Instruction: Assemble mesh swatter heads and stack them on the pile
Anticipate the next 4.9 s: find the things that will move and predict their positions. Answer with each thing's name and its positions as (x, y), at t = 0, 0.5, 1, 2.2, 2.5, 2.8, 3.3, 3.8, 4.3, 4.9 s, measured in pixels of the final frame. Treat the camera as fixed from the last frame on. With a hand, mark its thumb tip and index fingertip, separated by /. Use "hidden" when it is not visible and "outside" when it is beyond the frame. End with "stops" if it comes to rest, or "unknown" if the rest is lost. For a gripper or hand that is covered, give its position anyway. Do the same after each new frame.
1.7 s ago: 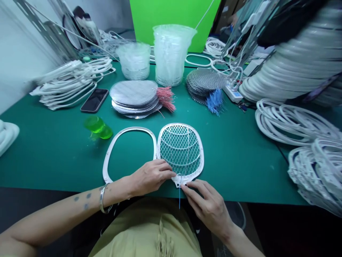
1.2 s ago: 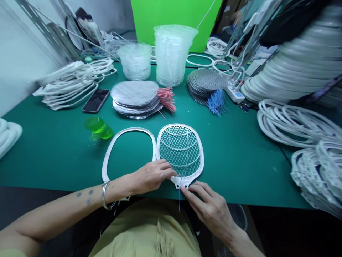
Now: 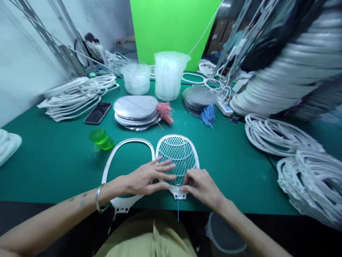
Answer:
white swatter frame half with fitted mesh: (177, 161) (213, 174) (212, 169) stops
white oval swatter frame half: (128, 170) (128, 170) (128, 170) (137, 175) (151, 167) (149, 162) stops
coarse metal mesh with blue wire: (199, 95) (199, 95) (200, 93) hidden hidden (159, 163) (160, 162) (160, 161) (157, 160) (155, 158)
left hand: (167, 184)/(177, 172) (200, 181)/(198, 151) (180, 152)/(181, 151) (138, 204)/(135, 169) (151, 182)/(140, 155) (119, 166)/(118, 154) (130, 164)/(132, 159) (132, 164)/(134, 160) (159, 162)/(157, 148) (155, 163)/(155, 149)
right hand: (182, 186)/(186, 181) (233, 180)/(232, 169) (211, 92)/(213, 93) unknown

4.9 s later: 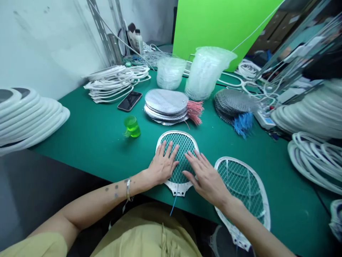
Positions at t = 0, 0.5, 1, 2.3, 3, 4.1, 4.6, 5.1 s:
coarse metal mesh with blue wire: (177, 156) (178, 156) (178, 156) (178, 157) (179, 156) (187, 162) stops
clear ribbed plastic spacer: (172, 64) (172, 64) (172, 64) (172, 64) (172, 64) (172, 64) (169, 62) (170, 55)
left hand: (177, 161)/(178, 147) (170, 205)/(181, 204) (175, 210)/(181, 210) (180, 205)/(187, 210) (178, 206)/(184, 210) (176, 162)/(182, 153) (186, 136)/(195, 130) unknown
right hand: (186, 174)/(184, 158) (177, 179)/(171, 159) (177, 188)/(171, 158) unknown

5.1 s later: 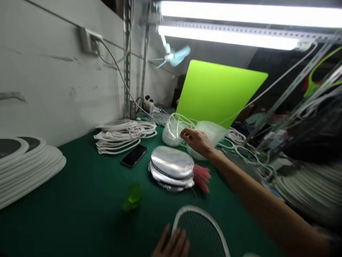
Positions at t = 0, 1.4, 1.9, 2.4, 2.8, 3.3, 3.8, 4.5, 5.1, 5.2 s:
clear ribbed plastic spacer: (180, 127) outside outside outside outside (196, 252) (195, 254) (194, 253) (194, 249) (194, 249)
right hand: (182, 138)/(182, 138) outside outside (200, 213)/(208, 215) (205, 213)/(211, 214) outside outside outside outside outside

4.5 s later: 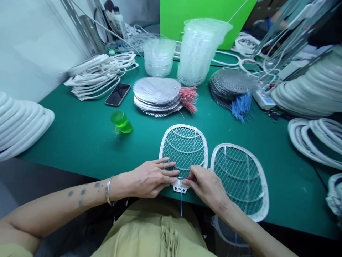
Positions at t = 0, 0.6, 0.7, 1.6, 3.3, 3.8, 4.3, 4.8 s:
fine silver mesh with red wire: (157, 89) (157, 89) (157, 89) (158, 89) (185, 157) (183, 154) (185, 154) (185, 150)
left hand: (168, 184)/(181, 182) (173, 160)/(173, 136) (173, 154)/(174, 133) (167, 89)/(159, 86) (167, 163)/(183, 162) (163, 157)/(180, 150) (192, 149)/(195, 133) (194, 149)/(194, 133)
right hand: (183, 179)/(192, 181) (186, 177)/(195, 153) (187, 176)/(195, 153) (180, 85)/(183, 81) (190, 174)/(190, 168) (187, 169)/(186, 172) unknown

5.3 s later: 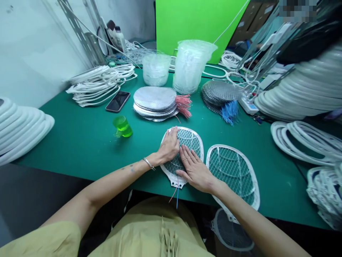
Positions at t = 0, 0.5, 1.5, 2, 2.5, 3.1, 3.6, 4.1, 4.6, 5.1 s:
white swatter frame half with fitted mesh: (233, 177) (233, 177) (233, 177) (233, 177) (233, 177) (233, 177) (233, 177) (219, 172) (198, 164) (186, 153)
left hand: (179, 142)/(181, 131) (170, 202)/(177, 199) (170, 202)/(174, 199) (175, 201)/(176, 199) unknown
right hand: (176, 171)/(178, 149) (176, 170)/(172, 154) (175, 178)/(173, 153) (175, 181)/(173, 153) (176, 179)/(173, 153) (176, 181)/(173, 153) (180, 167)/(190, 144) unknown

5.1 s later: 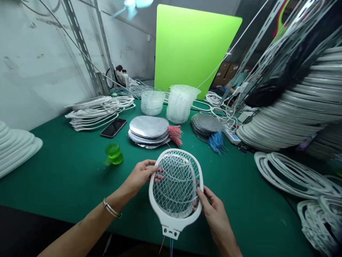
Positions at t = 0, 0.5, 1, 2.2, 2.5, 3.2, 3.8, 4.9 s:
white swatter frame half with fitted mesh: (176, 186) (180, 185) (173, 184) (174, 185) (174, 184) (175, 185) (175, 196) (174, 194)
white oval swatter frame half: (175, 189) (175, 189) (175, 189) (174, 186) (174, 185) (175, 186) (175, 198) (174, 196)
left hand: (162, 165)/(161, 165) (154, 159)/(152, 156) (156, 162)/(155, 163) (156, 166)/(156, 169) (155, 167)/(153, 172) (156, 168)/(153, 173) (154, 181)/(152, 182) (131, 165)/(114, 144)
right hand: (196, 187)/(196, 183) (211, 186)/(212, 180) (195, 182)/(196, 180) (196, 188)/(197, 189) (196, 188)/(197, 193) (197, 190)/(198, 195) (198, 196)/(200, 190) (178, 233)/(189, 181)

